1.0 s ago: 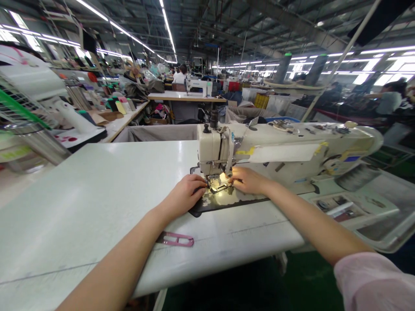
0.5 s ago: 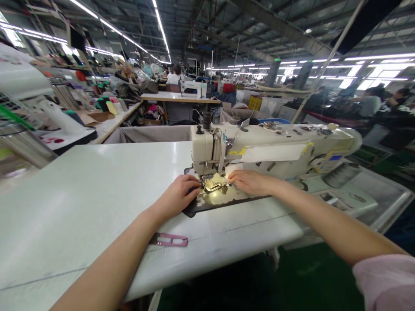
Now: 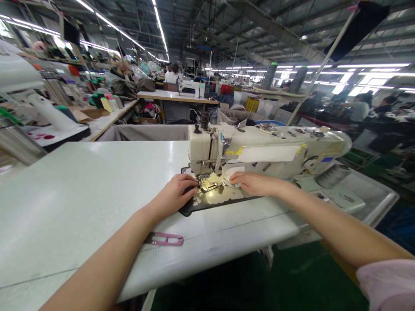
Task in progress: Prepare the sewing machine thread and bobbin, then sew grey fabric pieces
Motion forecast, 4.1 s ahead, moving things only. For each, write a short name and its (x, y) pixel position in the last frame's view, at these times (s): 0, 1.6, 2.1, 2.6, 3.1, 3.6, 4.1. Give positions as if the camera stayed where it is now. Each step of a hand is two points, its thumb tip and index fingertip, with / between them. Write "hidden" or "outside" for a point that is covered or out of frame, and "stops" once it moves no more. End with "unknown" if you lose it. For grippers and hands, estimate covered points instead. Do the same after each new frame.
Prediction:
small white fabric scrap: (231, 176) (242, 165) hidden hidden hidden hidden hidden
left hand: (199, 188)/(200, 187) (204, 189)/(201, 184) (203, 189)/(200, 184) (197, 184)/(197, 183) (189, 182)/(192, 182) (187, 185)/(190, 186) (187, 186)/(190, 186)
right hand: (242, 185)/(230, 189) (245, 170)/(240, 168) unknown

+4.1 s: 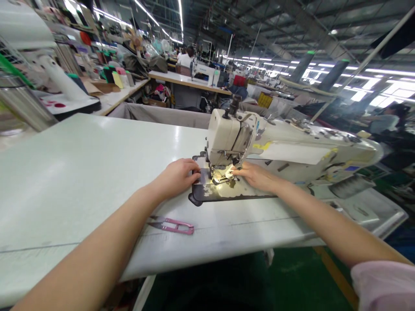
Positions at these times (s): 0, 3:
left hand: (199, 174)/(201, 174) (189, 163)/(188, 158)

